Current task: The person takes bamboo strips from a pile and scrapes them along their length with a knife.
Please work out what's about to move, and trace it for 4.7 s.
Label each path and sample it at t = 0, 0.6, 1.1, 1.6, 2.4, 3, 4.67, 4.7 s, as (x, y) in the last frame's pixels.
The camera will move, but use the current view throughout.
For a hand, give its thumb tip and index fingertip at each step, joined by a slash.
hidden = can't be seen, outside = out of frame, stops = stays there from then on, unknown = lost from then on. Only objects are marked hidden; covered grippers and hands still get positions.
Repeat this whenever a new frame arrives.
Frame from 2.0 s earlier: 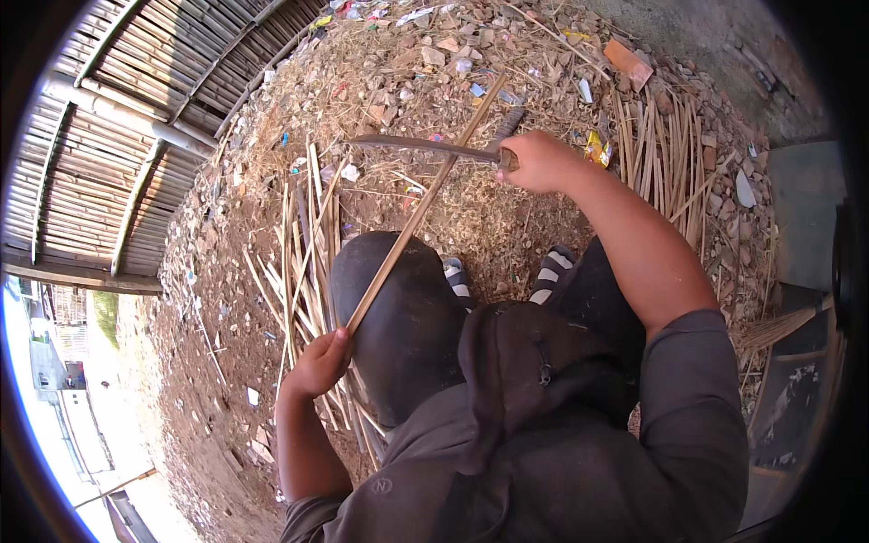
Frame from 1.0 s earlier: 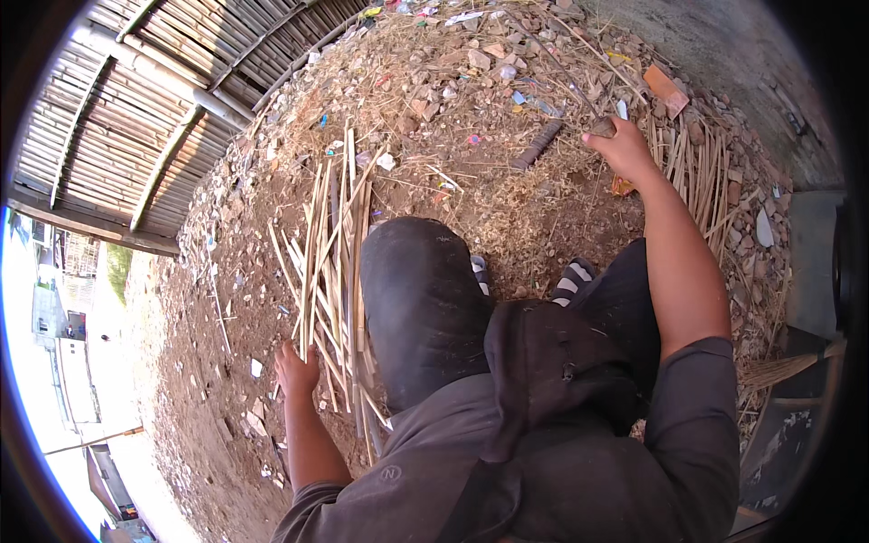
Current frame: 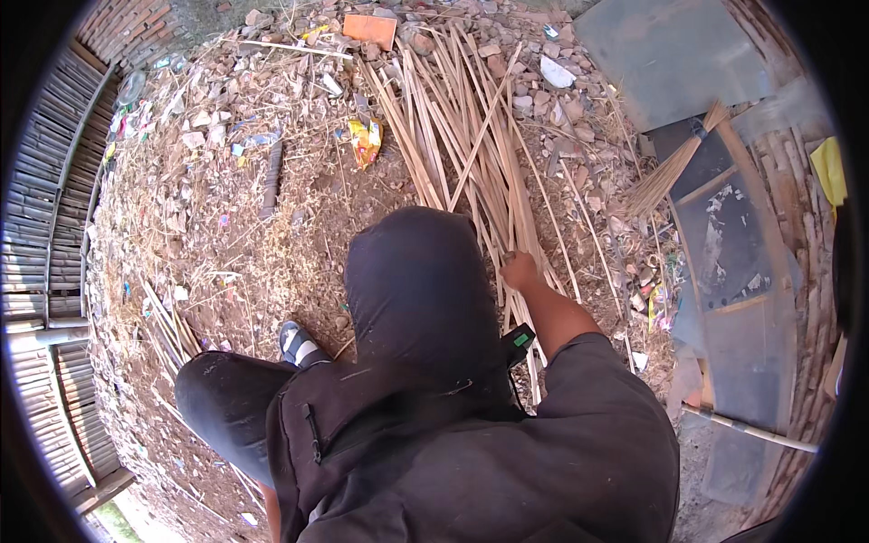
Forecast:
long knife with wooden handle: (489, 224) (501, 224) (539, 212) (626, 192) (167, 301) (208, 365) (189, 337) (193, 347)
thin bamboo strip: hidden hidden (520, 231) (571, 173) (204, 395) (211, 323) stops
left hand: (270, 462)/(277, 462) (267, 456)/(275, 455) (258, 448)/(268, 443) (187, 435)/(191, 429) (196, 435)/(188, 433) (242, 465)/(259, 475) stops
right hand: (500, 269)/(507, 259) (515, 268)/(520, 260) (551, 266)/(557, 257) (620, 257)/(626, 251) (255, 281)/(246, 252) (252, 323)/(244, 303) (240, 306)/(236, 293) (240, 311)/(237, 297)

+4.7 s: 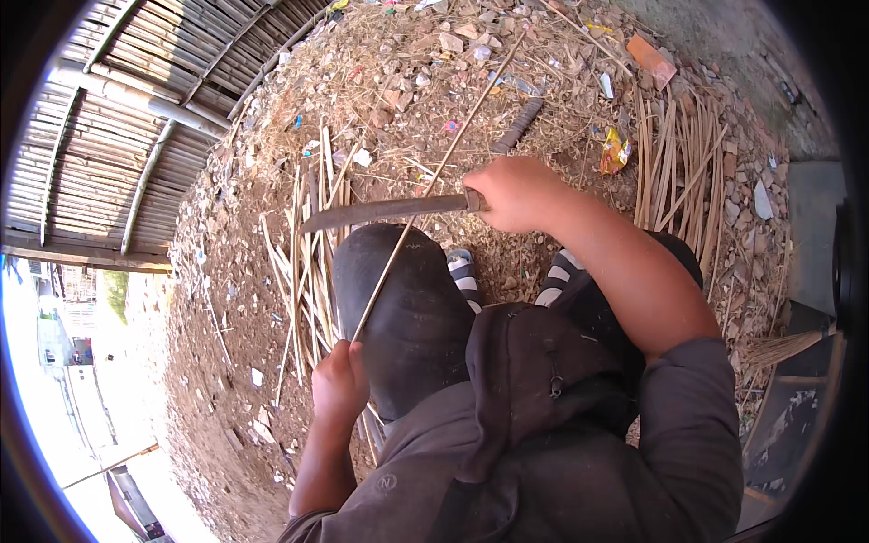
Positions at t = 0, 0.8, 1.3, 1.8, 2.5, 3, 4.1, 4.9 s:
long knife with wooden handle: (401, 208) (403, 213) (411, 175) (421, 158) (419, 152) (441, 113) (405, 206) (412, 184)
left hand: (356, 344)/(351, 361) (354, 342)/(349, 357) (351, 341)/(347, 356) (351, 336)/(346, 351) (343, 337)/(339, 351) (338, 342)/(334, 354) (335, 352)/(333, 371) (335, 347)/(331, 365)
right hand: (481, 211)/(485, 197) (492, 204)/(494, 192) (504, 186)/(502, 176) (508, 177)/(509, 167) (509, 174)/(511, 166) (514, 158)/(517, 151) (496, 202)/(494, 189) (499, 185)/(504, 174)

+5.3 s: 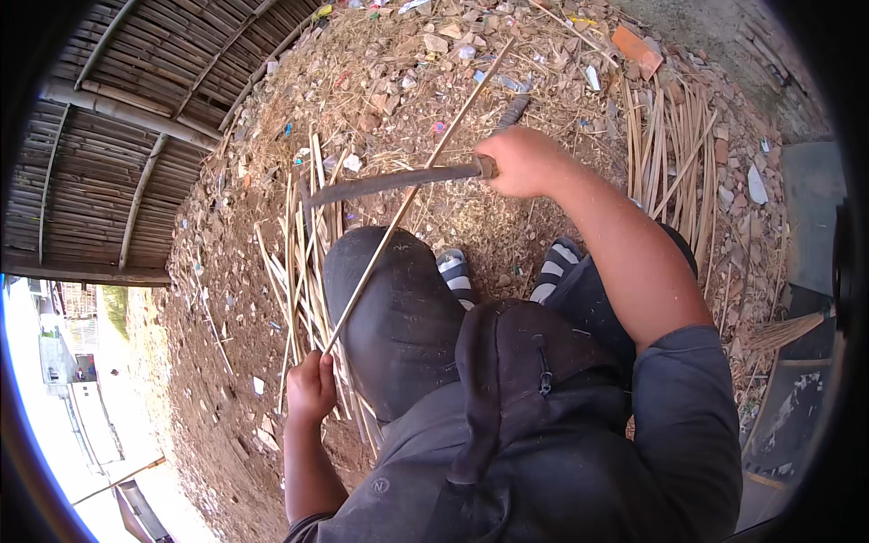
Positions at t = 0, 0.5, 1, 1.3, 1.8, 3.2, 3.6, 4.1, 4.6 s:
long knife with wooden handle: (405, 179) (426, 139) (410, 164) (444, 122) (422, 150) (423, 139) (486, 87) (547, 17) (409, 184)
thin bamboo strip: (410, 195) (398, 201) (405, 209) (398, 214) (403, 220) (394, 220) (411, 232) (401, 220) (386, 209)
left hand: (327, 355)/(323, 373) (322, 363)/(320, 380) (317, 367)/(313, 385) (313, 375)/(310, 392) (308, 381)/(307, 397) (303, 384)/(303, 398) (311, 394)/(309, 407) (319, 388)/(319, 404) (326, 384)/(332, 406)
right hand: (497, 181)/(492, 173) (505, 165)/(505, 157) (493, 176)/(500, 165) (514, 156)/(522, 149) (507, 164)/(513, 150) (507, 158)/(507, 151) (546, 138)/(554, 120) (544, 74)/(558, 74) (497, 175)/(496, 158)

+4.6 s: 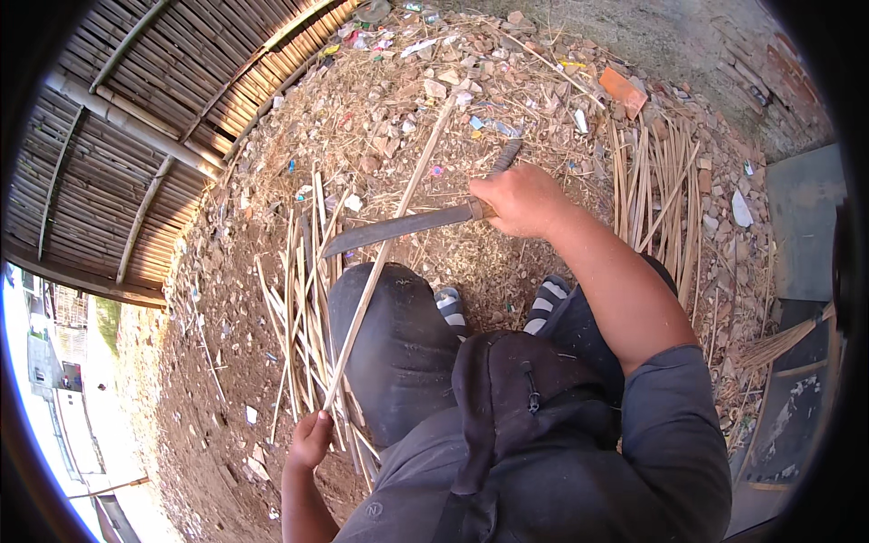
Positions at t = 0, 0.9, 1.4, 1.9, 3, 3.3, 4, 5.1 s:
long knife with wooden handle: (410, 224) (426, 150) (392, 235) (384, 269) (394, 254) (403, 224) (402, 215) (432, 171)
thin bamboo strip: (386, 247) (393, 237) (390, 234) (404, 243) (403, 259) (404, 269) (404, 266) (405, 257)
left hand: (324, 412)/(328, 434) (323, 405)/(328, 429) (339, 392)/(338, 397) (348, 388)/(346, 404) (349, 385)/(341, 396) (349, 380)/(339, 394) (352, 379)/(345, 390) (352, 376)/(345, 388)
right hand: (491, 216)/(490, 200) (502, 178)/(501, 162) (474, 233)/(473, 217) (465, 249)/(462, 233) (478, 243)/(475, 232) (479, 236)/(479, 224) (480, 229)/(478, 218) (491, 208)/(487, 196)

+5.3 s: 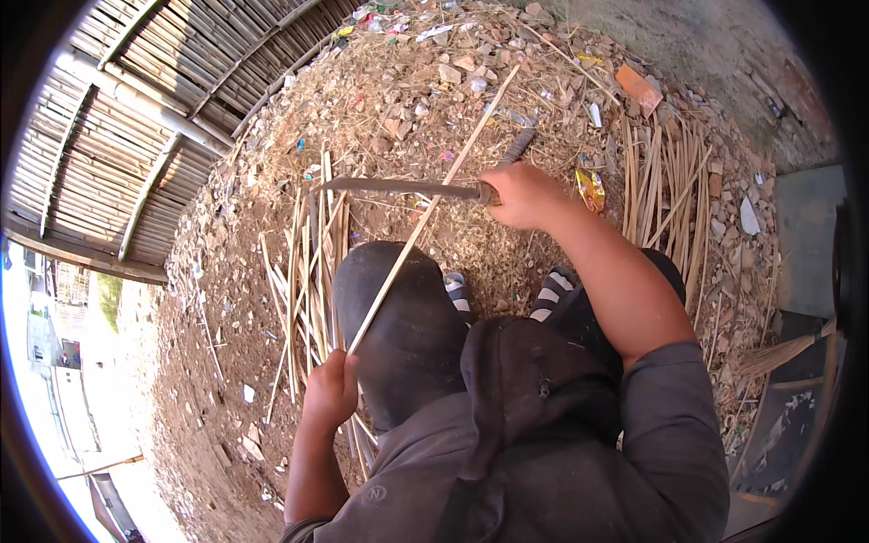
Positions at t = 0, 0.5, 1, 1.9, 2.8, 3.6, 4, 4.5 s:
long knife with wooden handle: (410, 186) (396, 238) (408, 223) (454, 154) (443, 181) (437, 161) (462, 133) (469, 130)
thin bamboo strip: (414, 235) (408, 231) (408, 234) (409, 245) (417, 258) (419, 247) stops
left hand: (351, 357)/(344, 372) (346, 360)/(340, 373) (344, 362)/(340, 376) (330, 373)/(325, 383) (327, 373)/(318, 385) unknown
right hand: (494, 203)/(490, 186) (477, 224)/(473, 210) (495, 217)/(493, 207) (518, 197)/(515, 187) (516, 203)/(508, 183) (521, 189)/(515, 173) (532, 170)/(531, 161) (537, 170)/(537, 161)

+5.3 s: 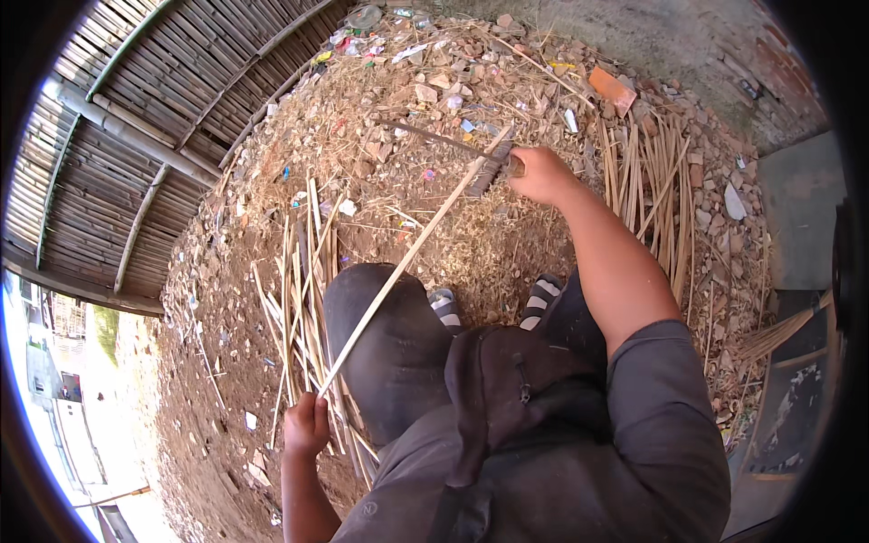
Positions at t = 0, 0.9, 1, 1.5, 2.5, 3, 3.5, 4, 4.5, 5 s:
long knife with wooden handle: (454, 144) (455, 147) (437, 146) (418, 183) (408, 195) (450, 140) (391, 217) (395, 242) (414, 180) (420, 186)
thin bamboo strip: (403, 265) (394, 260) (390, 252) (392, 258) (392, 260) (385, 268) (395, 242) (399, 260) (398, 260) (396, 279)
left hand: (321, 398)/(316, 410) (323, 403)/(319, 415) (322, 403)/(319, 414) (319, 405)/(315, 417) (320, 405)/(318, 416) (318, 404)/(314, 415) (341, 395)/(348, 400) (341, 392)/(340, 397) (340, 388)/(336, 391) (339, 388)/(334, 391)
right hand: (513, 185)/(510, 172) (516, 181)/(517, 168) (501, 180)/(502, 167) (501, 184)/(499, 172) (488, 216)/(483, 205) (504, 186)/(505, 174) (475, 216)/(473, 202) (478, 230)/(474, 219) (482, 217)/(475, 206) (490, 217)/(482, 203)

